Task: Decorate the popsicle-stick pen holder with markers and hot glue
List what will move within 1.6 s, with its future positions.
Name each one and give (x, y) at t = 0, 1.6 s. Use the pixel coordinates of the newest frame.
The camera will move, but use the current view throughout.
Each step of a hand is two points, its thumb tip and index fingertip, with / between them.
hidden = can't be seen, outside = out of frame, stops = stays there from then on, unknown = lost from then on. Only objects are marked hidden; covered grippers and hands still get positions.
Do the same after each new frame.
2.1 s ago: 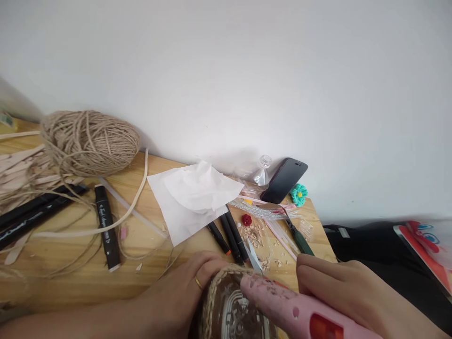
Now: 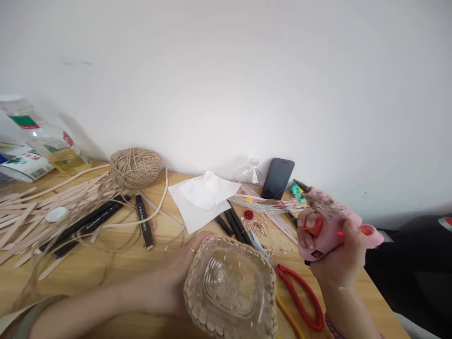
popsicle-stick pen holder: (230, 287) (218, 241)
pink hot glue gun: (335, 224) (327, 219)
left hand: (213, 327)/(226, 248) (212, 258)/(228, 218)
right hand: (346, 217)/(314, 225) (337, 212)/(309, 215)

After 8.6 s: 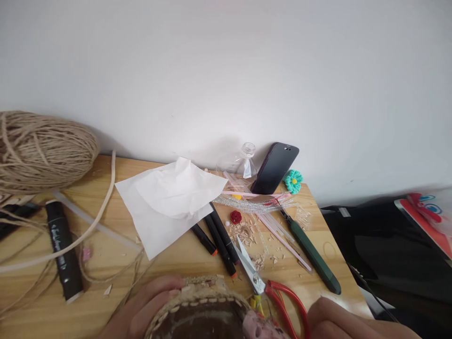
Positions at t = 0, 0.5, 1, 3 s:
pink hot glue gun: hidden hidden outside (345, 214)

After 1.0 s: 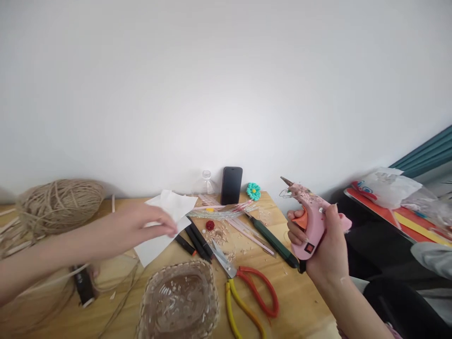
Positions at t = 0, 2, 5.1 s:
pink hot glue gun: (313, 217) (254, 196) (250, 198)
translucent glue stick: hidden (264, 253) (257, 281)
right hand: (328, 200)/(298, 212) (251, 207)/(256, 211) (250, 210)/(250, 208)

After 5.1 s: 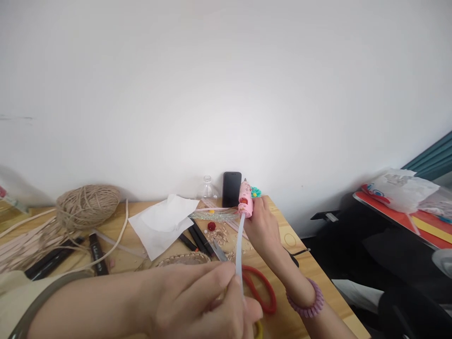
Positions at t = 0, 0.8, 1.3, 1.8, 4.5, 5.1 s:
pink hot glue gun: (246, 199) hidden hidden hidden (236, 202) (238, 203)
translucent glue stick: (239, 259) (365, 277) (315, 280) (298, 269) (295, 285) (295, 286)
left hand: (243, 287)/(240, 306) (296, 231)/(287, 236) (267, 237)/(264, 244) (276, 268)/(269, 248) (241, 219)/(244, 210) (244, 220)/(245, 217)

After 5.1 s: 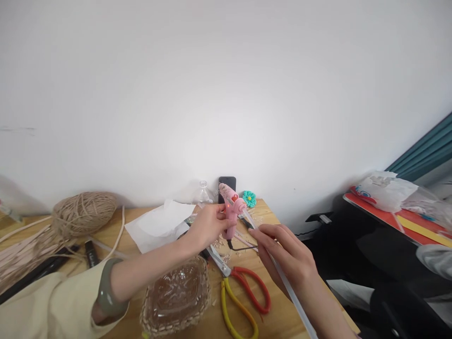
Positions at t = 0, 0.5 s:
pink hot glue gun: (232, 205) (241, 202)
translucent glue stick: (281, 278) (291, 282)
right hand: (263, 242)/(247, 235) (250, 229)/(260, 210)

